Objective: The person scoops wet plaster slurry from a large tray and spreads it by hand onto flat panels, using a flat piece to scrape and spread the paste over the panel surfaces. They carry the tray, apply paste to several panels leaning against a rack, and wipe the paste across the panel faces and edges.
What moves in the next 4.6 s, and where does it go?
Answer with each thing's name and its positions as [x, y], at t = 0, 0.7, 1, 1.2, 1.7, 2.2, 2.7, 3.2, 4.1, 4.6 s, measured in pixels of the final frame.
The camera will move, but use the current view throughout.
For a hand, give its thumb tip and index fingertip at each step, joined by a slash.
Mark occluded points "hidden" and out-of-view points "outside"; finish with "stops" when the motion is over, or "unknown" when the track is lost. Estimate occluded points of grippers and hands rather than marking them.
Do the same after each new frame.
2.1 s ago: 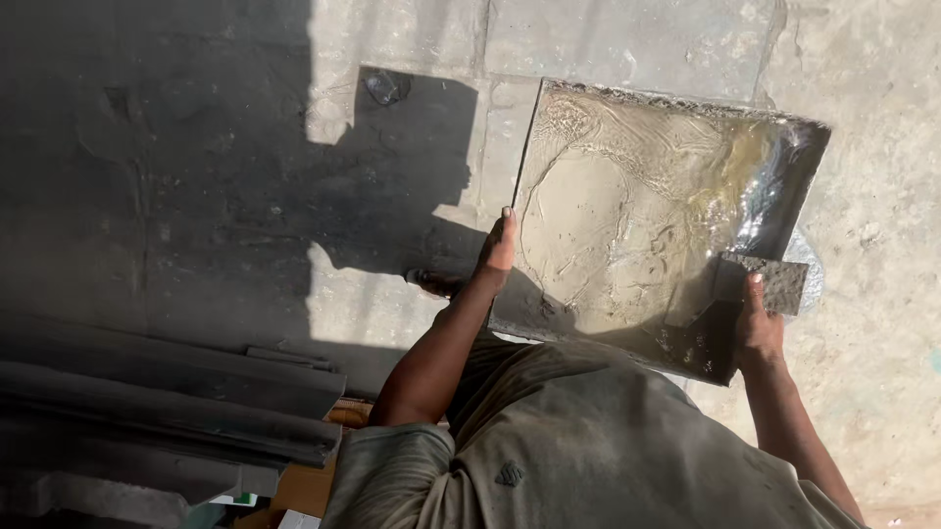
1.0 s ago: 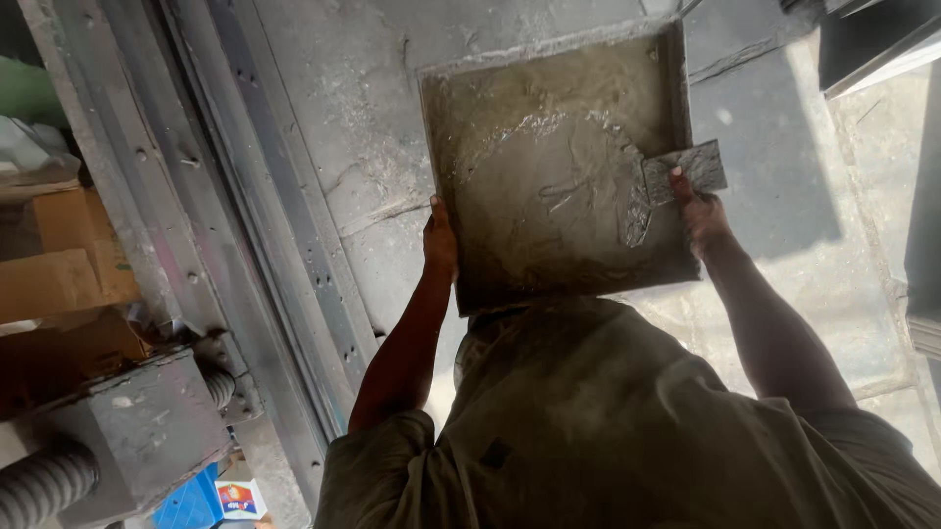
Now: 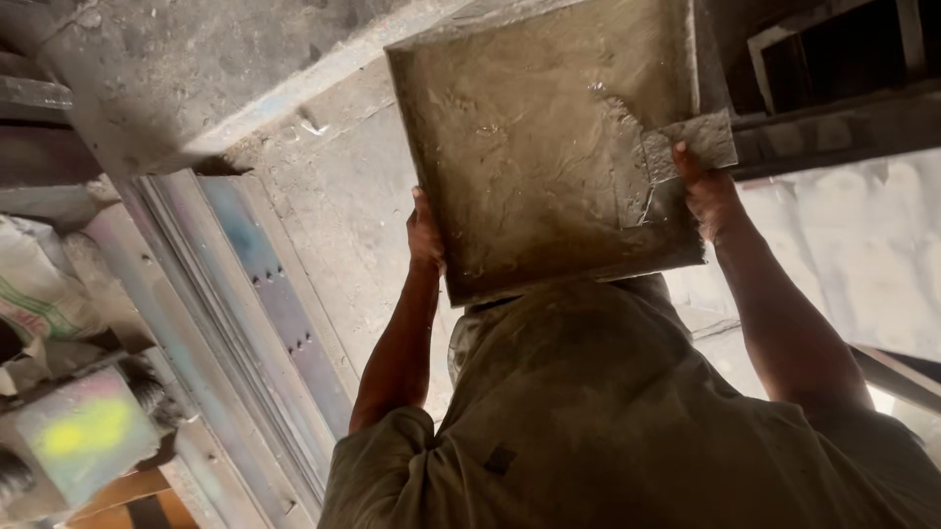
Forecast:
square metal plaster tray: [551, 147] outside outside outside outside outside outside outside outside outside
flat T-shaped metal scraper: [673, 150] outside outside outside outside outside outside outside stops
left hand: [413, 188]/[440, 191] outside outside outside outside outside outside outside outside outside
right hand: [678, 148]/[680, 148] outside outside outside outside outside outside outside outside outside

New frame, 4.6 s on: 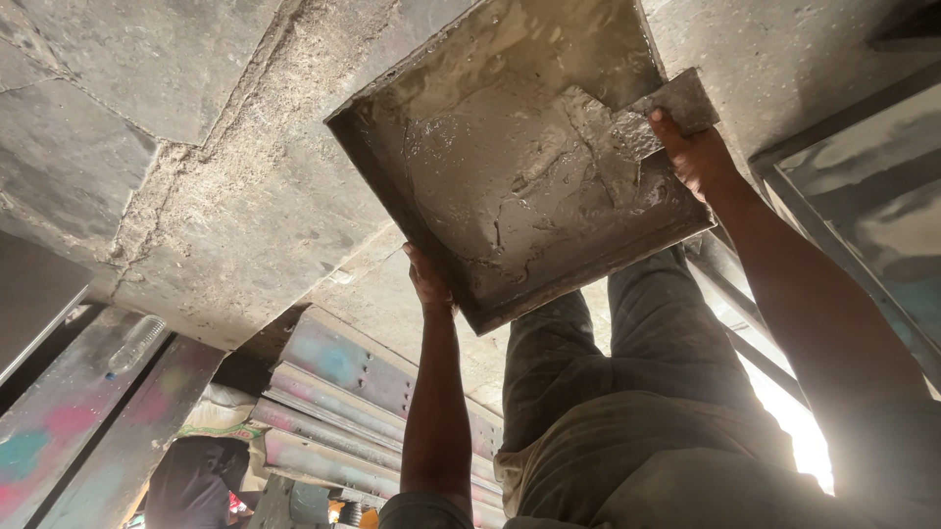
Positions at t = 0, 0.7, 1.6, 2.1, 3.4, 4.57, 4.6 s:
square metal plaster tray: [515, 144] [510, 162] [507, 165] [490, 165] [484, 81] outside outside
flat T-shaped metal scraper: [644, 125] [637, 140] [636, 136] [624, 135] [554, 137] outside outside
left hand: [398, 242]/[421, 228] [393, 260]/[407, 246] [426, 271]/[412, 249] [397, 272]/[379, 241] outside [411, 112]/[391, 114] [423, 91]/[408, 99]
right hand: [651, 118]/[662, 117] [649, 131]/[648, 133] [652, 120]/[648, 125] [644, 113]/[642, 130] [575, 118]/[534, 135] outside/[708, 15] outside

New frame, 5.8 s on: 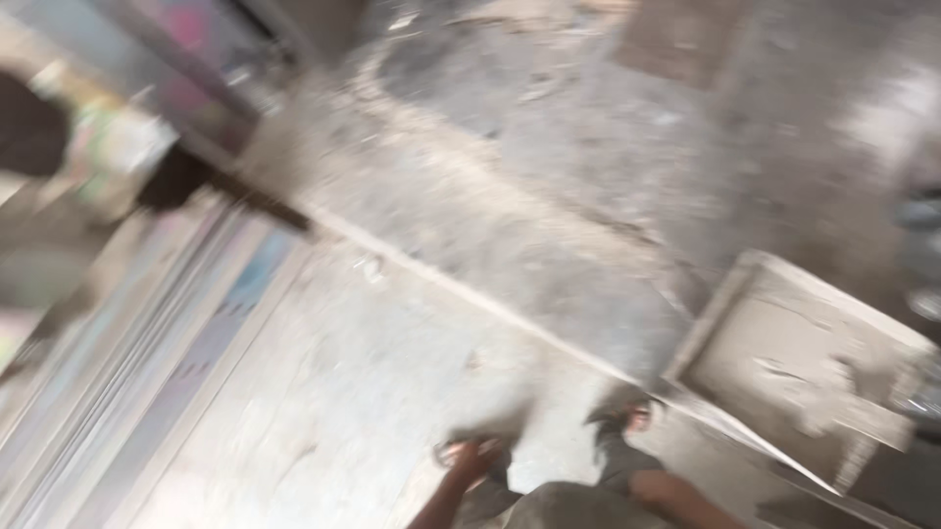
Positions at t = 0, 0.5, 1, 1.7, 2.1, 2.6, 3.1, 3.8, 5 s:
left hand: [508, 444]/[502, 429] outside outside outside outside outside outside outside outside
right hand: [635, 487]/[639, 484] [372, 474]/[386, 454] outside outside outside outside outside outside outside

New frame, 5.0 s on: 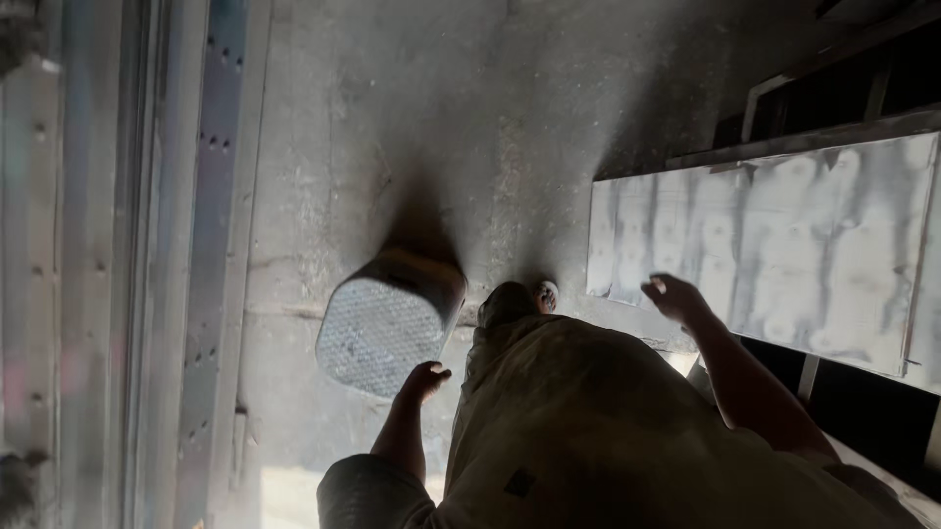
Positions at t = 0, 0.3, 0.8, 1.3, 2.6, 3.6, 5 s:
square metal plaster tray: hidden hidden hidden outside [431, 258] [409, 289] [386, 401]
flat T-shaped metal scraper: hidden hidden hidden outside [434, 188] [459, 236] [400, 377]
left hand: [463, 360]/[447, 349] [444, 219]/[434, 223] outside outside [503, 361]/[512, 344] [374, 392]/[393, 361] [466, 502]/[477, 499]
right hand: [638, 285]/[649, 274] [602, 156]/[605, 143] [770, 39]/[760, 62] outside [444, 165]/[462, 166] [460, 229]/[464, 226] [410, 366]/[401, 379]

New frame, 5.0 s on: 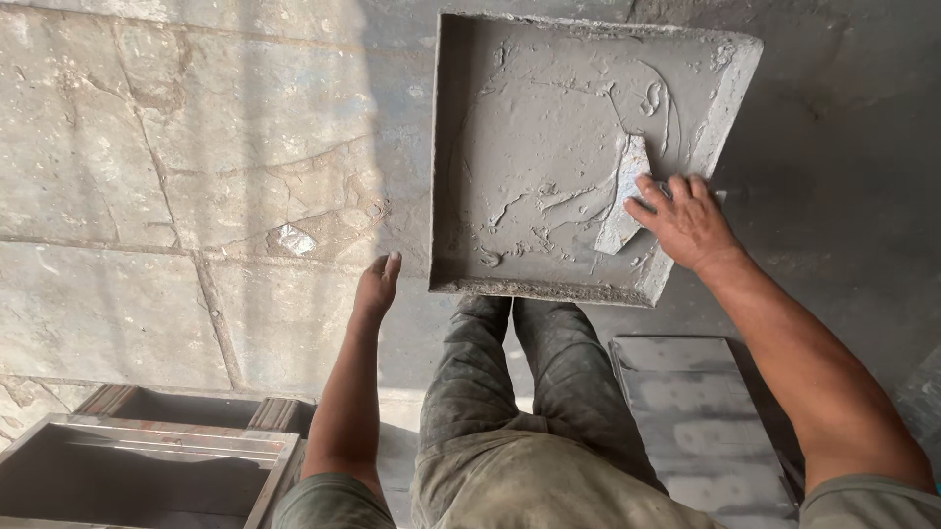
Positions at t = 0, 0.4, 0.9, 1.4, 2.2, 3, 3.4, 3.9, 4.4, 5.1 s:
square metal plaster tray: [581, 159] [588, 159] [622, 157] [600, 175] [592, 161] [581, 178] [577, 167] [589, 175] [590, 171] [600, 168]
flat T-shaped metal scraper: [635, 195] [609, 126] [547, 106] [529, 205] [645, 62] [596, 209] [625, 166] [576, 234] [629, 131] [584, 134]
left hand: [399, 253]/[390, 255] [434, 241]/[422, 224] [461, 227]/[451, 207] [457, 219]/[449, 202] [448, 228]/[442, 209] [447, 229]/[441, 212] [438, 229]/[432, 207] [448, 227]/[442, 208] stops
right hand: [659, 217]/[632, 197] [598, 161]/[616, 112] [546, 142]/[555, 96] [533, 245]/[516, 228] [614, 97]/[635, 57] [616, 194]/[581, 197] [660, 158]/[621, 154] [560, 256]/[575, 219] [587, 197]/[614, 168] [550, 154]/[561, 114]

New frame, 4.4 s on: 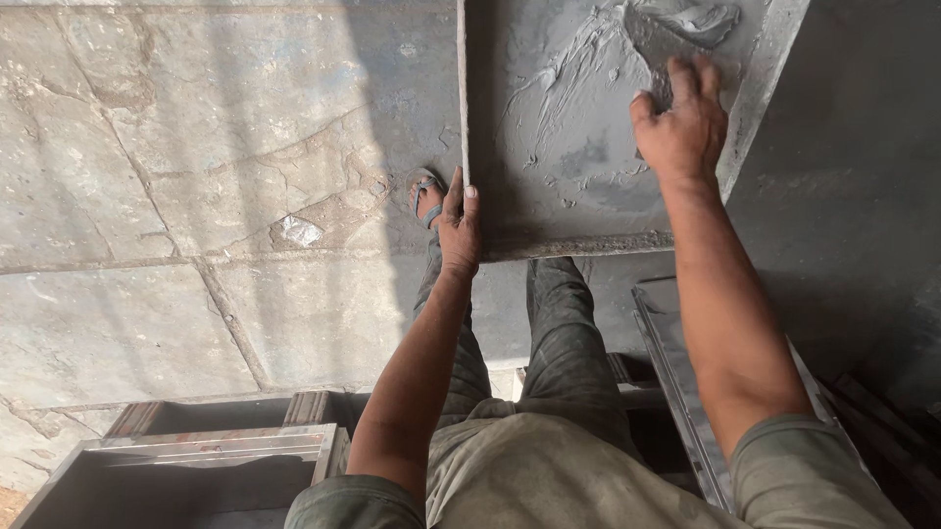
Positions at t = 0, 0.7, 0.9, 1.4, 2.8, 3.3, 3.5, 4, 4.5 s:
flat T-shaped metal scraper: [665, 51] [617, 61] [553, 119] [665, 75] [568, 112] [575, 214] [614, 58] [596, 147] [580, 213]
left hand: [470, 189]/[459, 170] [475, 189]/[463, 170] [474, 185]/[463, 167] [470, 187]/[458, 166] [467, 190]/[458, 171] [476, 194]/[466, 171] [478, 196]/[467, 174] [480, 179]/[458, 146] [476, 178]/[463, 146]
right hand: [622, 135]/[648, 98] [580, 90]/[587, 42] [563, 177]/[537, 142] [656, 145]/[650, 95] [542, 161]/[563, 107] [564, 227]/[581, 185] [584, 112]/[605, 75] [583, 186]/[605, 139] [560, 237]/[570, 194]

